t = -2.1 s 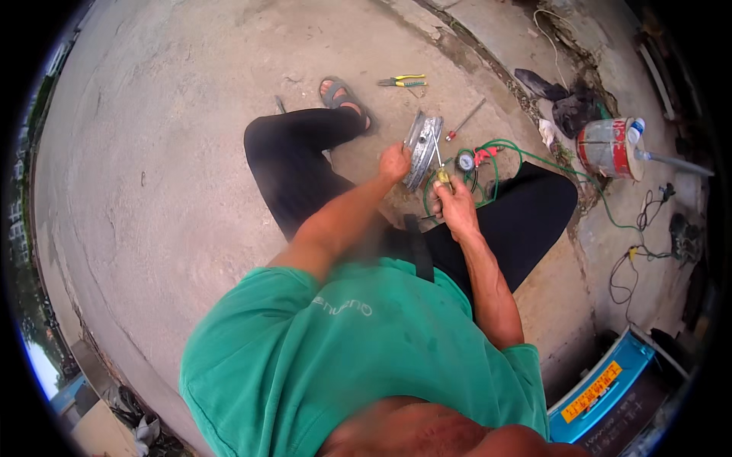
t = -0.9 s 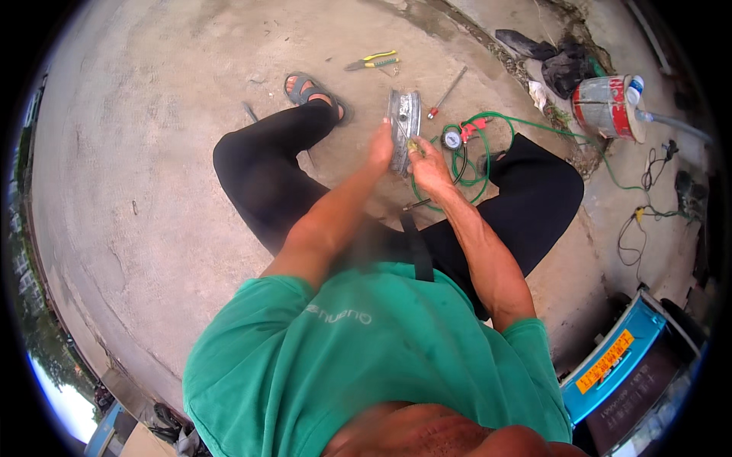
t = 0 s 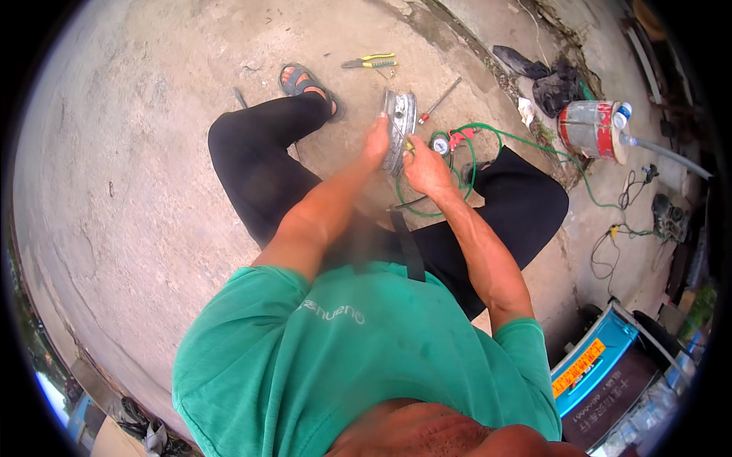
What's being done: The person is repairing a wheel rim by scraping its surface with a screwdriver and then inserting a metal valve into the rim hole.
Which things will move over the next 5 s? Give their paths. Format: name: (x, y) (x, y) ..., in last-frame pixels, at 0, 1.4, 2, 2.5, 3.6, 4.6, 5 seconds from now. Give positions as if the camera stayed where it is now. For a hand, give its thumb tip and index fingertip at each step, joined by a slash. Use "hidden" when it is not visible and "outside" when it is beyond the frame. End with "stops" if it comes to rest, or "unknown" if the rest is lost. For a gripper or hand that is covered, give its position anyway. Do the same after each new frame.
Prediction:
silver metal wheel rim: (398, 129) (399, 133) (407, 130) (403, 131) (396, 127) (396, 152) (396, 152)
yellow-handled screwdriver: (407, 143) (405, 190) (414, 143) (410, 144) (400, 160) (401, 183) (397, 185)
right hand: (406, 153)/(411, 137) (409, 200)/(409, 183) (410, 146)/(412, 137) (407, 149)/(410, 139) (399, 165)/(399, 157) (405, 190)/(404, 177) (399, 191)/(397, 176)

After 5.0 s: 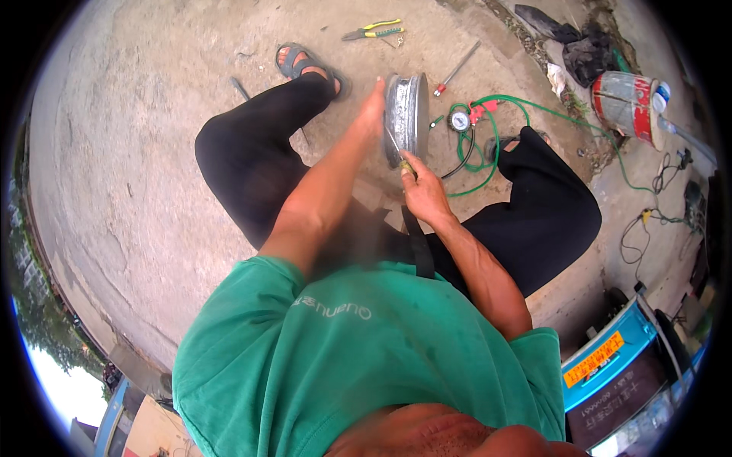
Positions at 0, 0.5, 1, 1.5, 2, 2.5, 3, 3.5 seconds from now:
silver metal wheel rim: (406, 119) (410, 122) (407, 124) (408, 122) (412, 126) (412, 128) (412, 129) (414, 134)
yellow-handled screwdriver: (404, 162) (407, 144) (409, 147) (409, 160) (417, 135) (419, 145) (418, 140) (427, 125)
left hand: (382, 80)/(402, 94) (389, 86)/(398, 98) (382, 92)/(390, 103) (388, 85)/(398, 98) (392, 89)/(401, 104) (394, 95)/(410, 110) (393, 95)/(407, 106) (398, 97)/(409, 108)
right hand: (406, 170)/(405, 152) (407, 150)/(409, 133) (408, 156)/(409, 138) (410, 168)/(412, 148) (416, 147)/(415, 130) (418, 155)/(420, 137) (418, 151)/(418, 134) (425, 133)/(427, 118)

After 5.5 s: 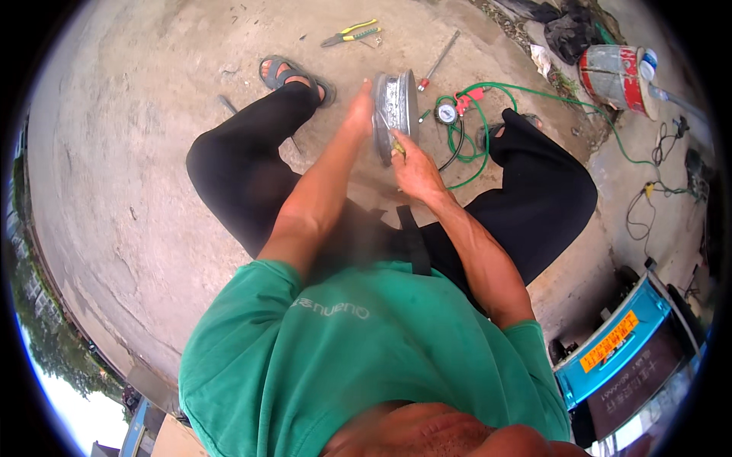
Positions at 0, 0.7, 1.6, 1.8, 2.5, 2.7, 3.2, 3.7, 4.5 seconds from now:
silver metal wheel rim: (396, 114) (393, 113) (399, 119) (400, 118) (413, 106) (418, 103) (404, 106) (393, 108) (397, 111)
yellow-handled screwdriver: (396, 143) (392, 145) (404, 126) (405, 123) (415, 114) (420, 127) (408, 164) (390, 150) (402, 159)
left hand: (367, 80)/(386, 89) (358, 80)/(374, 88) (376, 84)/(387, 95) (379, 83)/(388, 92) (391, 97)/(401, 102) (396, 89)/(407, 94) (377, 79)/(387, 83) (359, 79)/(373, 88) (363, 83)/(381, 90)
right hand: (397, 152)/(397, 131) (394, 157)/(392, 136) (401, 137)/(403, 117) (403, 133)/(405, 113) (416, 124)/(417, 104) (419, 137)/(421, 114) (412, 176)/(409, 152) (390, 157)/(389, 135) (402, 165)/(401, 146)

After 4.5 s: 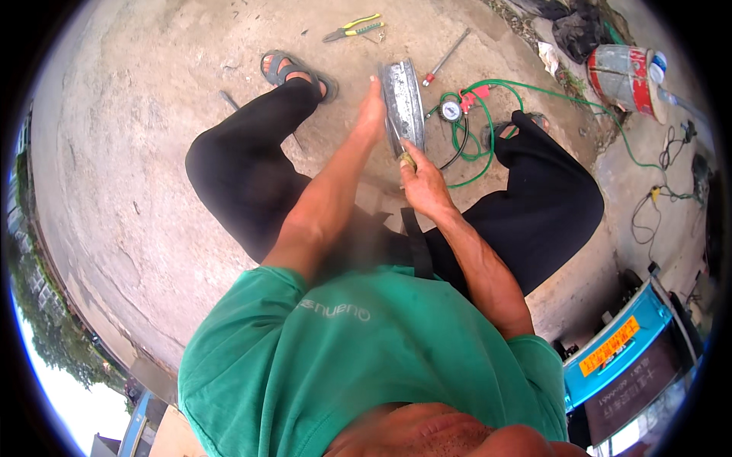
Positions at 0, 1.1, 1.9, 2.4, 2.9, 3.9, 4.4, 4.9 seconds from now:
silver metal wheel rim: (403, 107) (398, 106) (407, 110) (403, 116) (403, 120) (403, 91) (405, 83) (405, 82)
yellow-handled screwdriver: (405, 157) (411, 137) (408, 108) (405, 107) (348, 91) (354, 93) (356, 94) hidden
left hand: (368, 78)/(387, 85) (368, 78)/(392, 81) (399, 106)/(397, 104) (397, 104)/(387, 96) (348, 92)/(351, 86) (340, 130)/(355, 115) (347, 108)/(361, 90) (362, 117)/(386, 102)
right hand: (405, 163)/(404, 143) (408, 144)/(413, 121) (403, 117)/(415, 113) (398, 120)/(410, 111) (398, 115)/(409, 104) (378, 106)/(385, 101) (393, 83)/(402, 75) (390, 82)/(404, 77)

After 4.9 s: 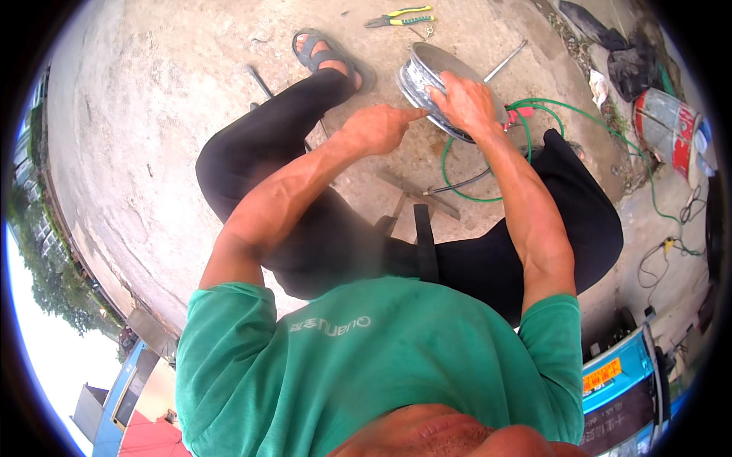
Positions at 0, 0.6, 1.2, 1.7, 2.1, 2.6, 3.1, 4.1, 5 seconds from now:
left hand: (396, 125)/(423, 112) (391, 124)/(419, 109) (392, 107)/(409, 89) (391, 101)/(409, 86) (398, 87)/(415, 72) (403, 79)/(415, 72) (395, 94)/(410, 86) (392, 103)/(420, 86) (435, 120)/(430, 115)
right hand: (431, 90)/(446, 86) (438, 101)/(457, 99) (446, 97)/(465, 95) (451, 97)/(468, 94) (455, 90)/(474, 92) (451, 87)/(470, 87) (451, 95)/(470, 97) (446, 90)/(463, 89) (441, 82)/(454, 84)

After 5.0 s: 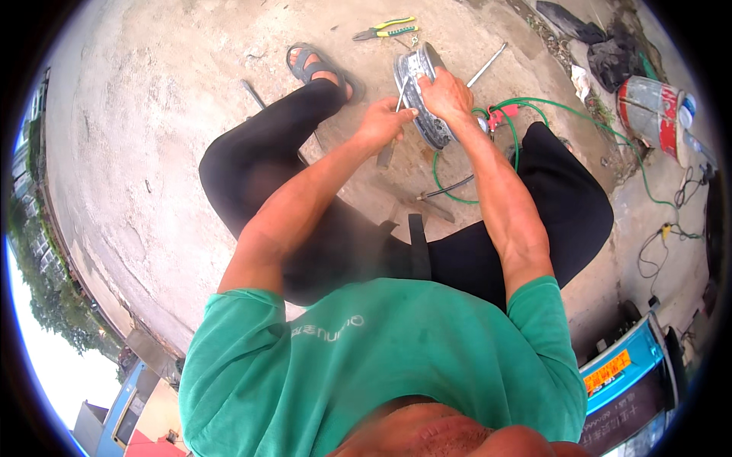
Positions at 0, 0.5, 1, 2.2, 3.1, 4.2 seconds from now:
silver metal wheel rim: (424, 96) (406, 104) (427, 84) stops
yellow-handled screwdriver: (393, 123) (369, 112) (364, 119) hidden hidden hidden
left hand: (417, 113)/(412, 110) (387, 88)/(382, 93) (383, 87)/(380, 95) (353, 101)/(362, 93) (348, 102)/(366, 88) (358, 87)/(373, 71)
right hand: (421, 78)/(434, 81) (413, 109)/(418, 106) (423, 88)/(432, 81) (409, 98)/(421, 94) (413, 101)/(421, 94) (413, 86)/(428, 86)

